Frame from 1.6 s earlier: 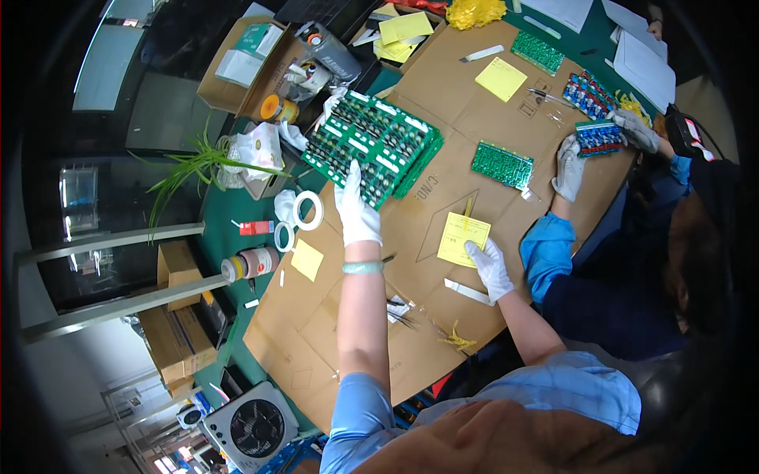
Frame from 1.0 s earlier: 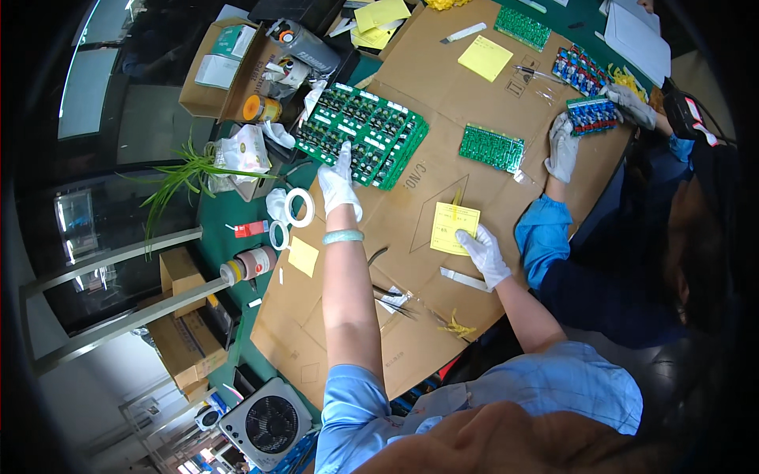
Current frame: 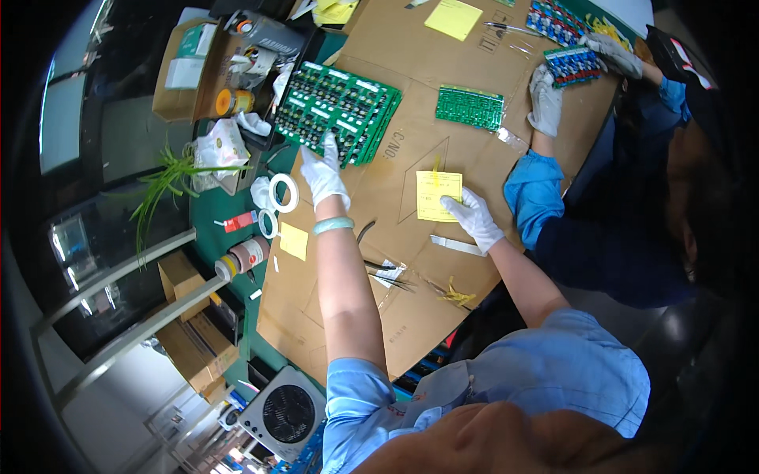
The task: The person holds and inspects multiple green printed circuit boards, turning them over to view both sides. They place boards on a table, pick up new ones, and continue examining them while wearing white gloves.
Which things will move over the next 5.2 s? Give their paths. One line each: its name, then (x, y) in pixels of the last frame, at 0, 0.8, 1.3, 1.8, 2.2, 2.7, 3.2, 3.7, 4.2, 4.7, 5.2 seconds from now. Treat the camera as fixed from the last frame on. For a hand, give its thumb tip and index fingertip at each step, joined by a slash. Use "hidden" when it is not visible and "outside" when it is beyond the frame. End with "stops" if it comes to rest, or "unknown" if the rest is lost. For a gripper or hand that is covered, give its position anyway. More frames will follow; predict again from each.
yellow paper tag: (439, 196) (366, 168) (381, 168) (381, 153) stops
left hand: (329, 136)/(308, 135) (328, 213)/(311, 204) (363, 165)/(330, 145) (326, 231)/(298, 222) (399, 353)/(375, 355) (417, 350)/(390, 356) (420, 354)/(394, 359) (500, 410)/(499, 404) (517, 408)/(518, 403) (463, 383)/(462, 376) (410, 389)/(403, 387)
right hand: (442, 202)/(439, 191) (360, 187)/(360, 176) (370, 179)/(372, 174) (421, 219)/(422, 205) (423, 299)/(416, 290) (427, 343)/(438, 338) (448, 360)/(458, 351) (490, 429)/(492, 421) (508, 425)/(504, 420) (493, 361)/(488, 344) (466, 304)/(461, 291)

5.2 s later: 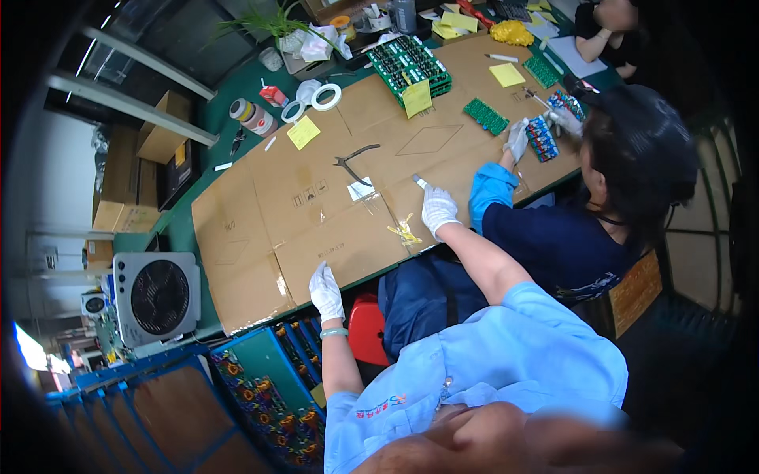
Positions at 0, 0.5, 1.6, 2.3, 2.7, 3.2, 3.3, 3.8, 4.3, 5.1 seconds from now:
green circuit board with blue and red components: (485, 116) (485, 116) (453, 121) (421, 151) (324, 231) (325, 243) (325, 244) (325, 245) (334, 250) (335, 253)
flat blade with white wrapped handle: (423, 185) (448, 154) (472, 137) (441, 164) (399, 210) (355, 260) (354, 261) (354, 264) (365, 262) (412, 244)
yellow tape strip: hidden hidden hidden hidden (320, 234) (317, 238) (319, 238) (319, 238) (322, 242) (375, 230)
left hand: (329, 269)/(323, 264) (295, 243)/(277, 237) (287, 266)/(280, 258) (310, 241)/(318, 228) (307, 237)/(316, 231) (306, 243)/(307, 235) (307, 243)/(309, 235) (309, 240)/(310, 233) (315, 243)/(317, 237) (316, 248)/(320, 241)
right hand: (429, 200)/(430, 188) (424, 148)/(427, 140) (432, 146)/(447, 141) (407, 182)/(411, 180) (324, 261)/(335, 243) (331, 264)/(331, 252) (333, 264)/(332, 253) (334, 263)/(332, 252) (336, 259)/(333, 247) (379, 249)/(381, 237)

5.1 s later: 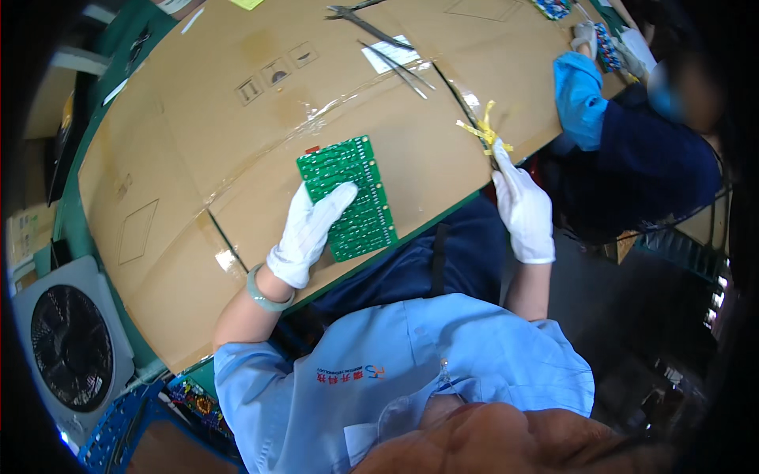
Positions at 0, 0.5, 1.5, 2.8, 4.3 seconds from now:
green circuit board with blue and red components: (346, 198) (348, 198) (346, 195) (390, 211) (407, 208)
flat blade with white wrapped handle: (496, 166) (431, 196) (429, 206) hidden hidden
left hand: (350, 190)/(355, 167) (290, 173)/(344, 158) (281, 172)/(341, 152) (349, 197)/(376, 163) (356, 214)/(382, 167)
right hand: (500, 177)/(504, 148) (408, 202)/(408, 178) (402, 213)/(406, 201) (437, 210)/(431, 198) (445, 205)/(453, 209)

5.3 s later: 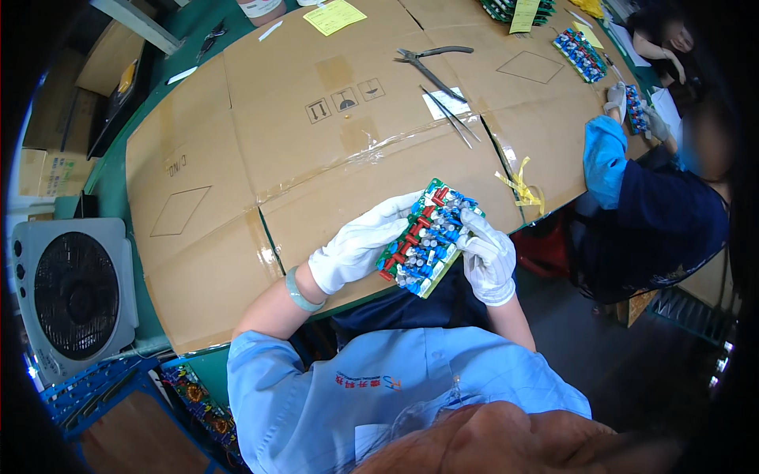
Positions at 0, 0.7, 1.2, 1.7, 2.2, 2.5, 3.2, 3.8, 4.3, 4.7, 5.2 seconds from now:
green circuit board with blue and red components: (431, 237) (411, 245) (405, 249) (405, 252) (405, 250) (403, 248) (423, 217) (417, 219) (403, 193) (395, 193) (391, 188)
flat blade with white wrapped handle: hidden hidden hidden hidden hidden hidden (466, 239) (470, 247) (466, 226) (431, 248) (435, 240)
left hand: (405, 214)/(430, 199) (390, 213)/(412, 201) (388, 227)/(402, 204) (388, 240)/(396, 206) (382, 223)/(402, 210) (387, 231)/(394, 204) (406, 242)/(431, 218) (415, 247)/(428, 235) (393, 174)/(391, 163) (386, 174)/(386, 165) (376, 174)/(372, 162)
right hand: (464, 240)/(466, 242) (449, 240)/(446, 243) (445, 239)/(444, 243) (443, 241)/(441, 243) (441, 241)/(440, 240) (440, 238)/(439, 240) (443, 238)/(450, 211) (450, 243)/(458, 217) (448, 234)/(460, 203) (432, 258)/(438, 236) (434, 249)/(443, 230)

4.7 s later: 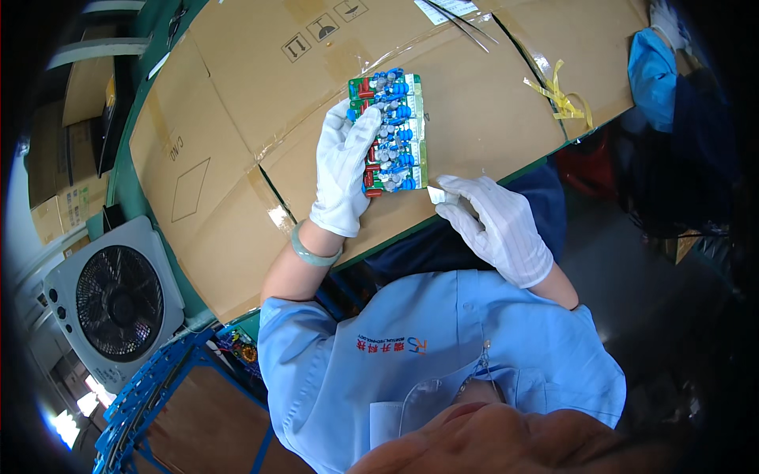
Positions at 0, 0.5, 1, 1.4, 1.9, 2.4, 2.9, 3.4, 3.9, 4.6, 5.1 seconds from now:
green circuit board with blue and red components: (389, 133) (383, 127) (386, 126) (383, 140) (385, 144) (381, 144) (395, 142) (399, 137) (401, 136) (408, 150) (400, 154)
flat blade with white wrapped handle: (445, 197) (449, 185) (458, 174) (496, 158) (533, 143) (567, 130) (452, 187) (455, 180) (441, 154) (568, 106) (588, 163)
yellow tape strip: (423, 148) (423, 137) (430, 132) (429, 157) (597, 98) (579, 107) (593, 104) (593, 104) (593, 104) hidden hidden
yellow tape strip: hidden hidden hidden hidden hidden hidden (430, 138) (432, 132) (435, 126) (549, 80) (577, 106)
left hand: (370, 112)/(372, 99) (357, 114)/(353, 99) (356, 117)/(351, 101) (359, 123)/(358, 109) (362, 124)/(362, 110) (355, 121)/(365, 101) (381, 118)/(383, 99) (389, 113)/(385, 94) (390, 110)/(392, 97) (403, 126)/(399, 107) (393, 137)/(392, 114)
right hand: (447, 209)/(452, 182) (451, 196)/(458, 172) (461, 185)/(463, 153) (462, 185)/(453, 154) (593, 135)/(602, 106) (572, 144)/(576, 113) (454, 201)/(456, 152) (455, 194)/(456, 148) (463, 189)/(448, 156) (587, 120)/(558, 95) (567, 160)/(586, 126)

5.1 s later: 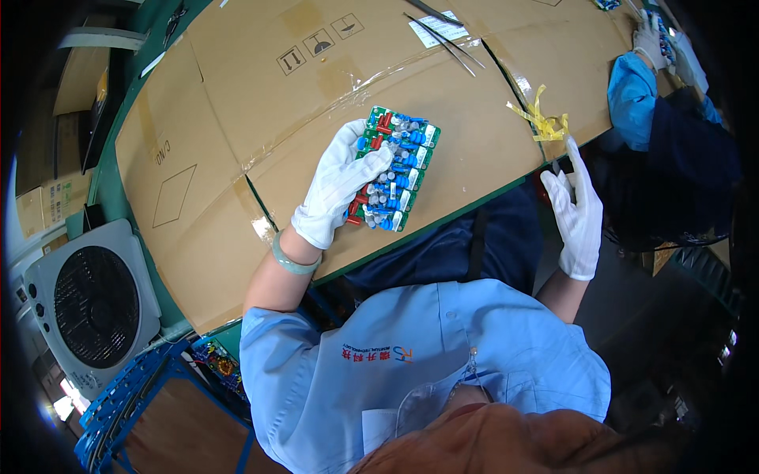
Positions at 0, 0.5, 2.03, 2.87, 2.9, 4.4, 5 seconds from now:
green circuit board with blue and red components: (394, 168) (381, 177) (382, 171) (379, 150) (380, 149) (400, 161) (414, 151)
flat blade with white wrapped handle: (566, 180) (449, 204) (439, 202) (465, 186) (467, 186) (483, 191) (498, 162)
left hand: (389, 151)/(386, 130) (374, 153)/(377, 134) (339, 149)/(361, 131) (331, 151)/(350, 120) (331, 151)/(350, 120) (363, 170)/(372, 138) (382, 174)/(380, 144)
right hand: (547, 178)/(565, 147) (428, 211)/(429, 183) (412, 212)/(419, 170) (440, 186)/(431, 170) (441, 186)/(432, 169) (473, 177)/(457, 163) (482, 155)/(469, 146)

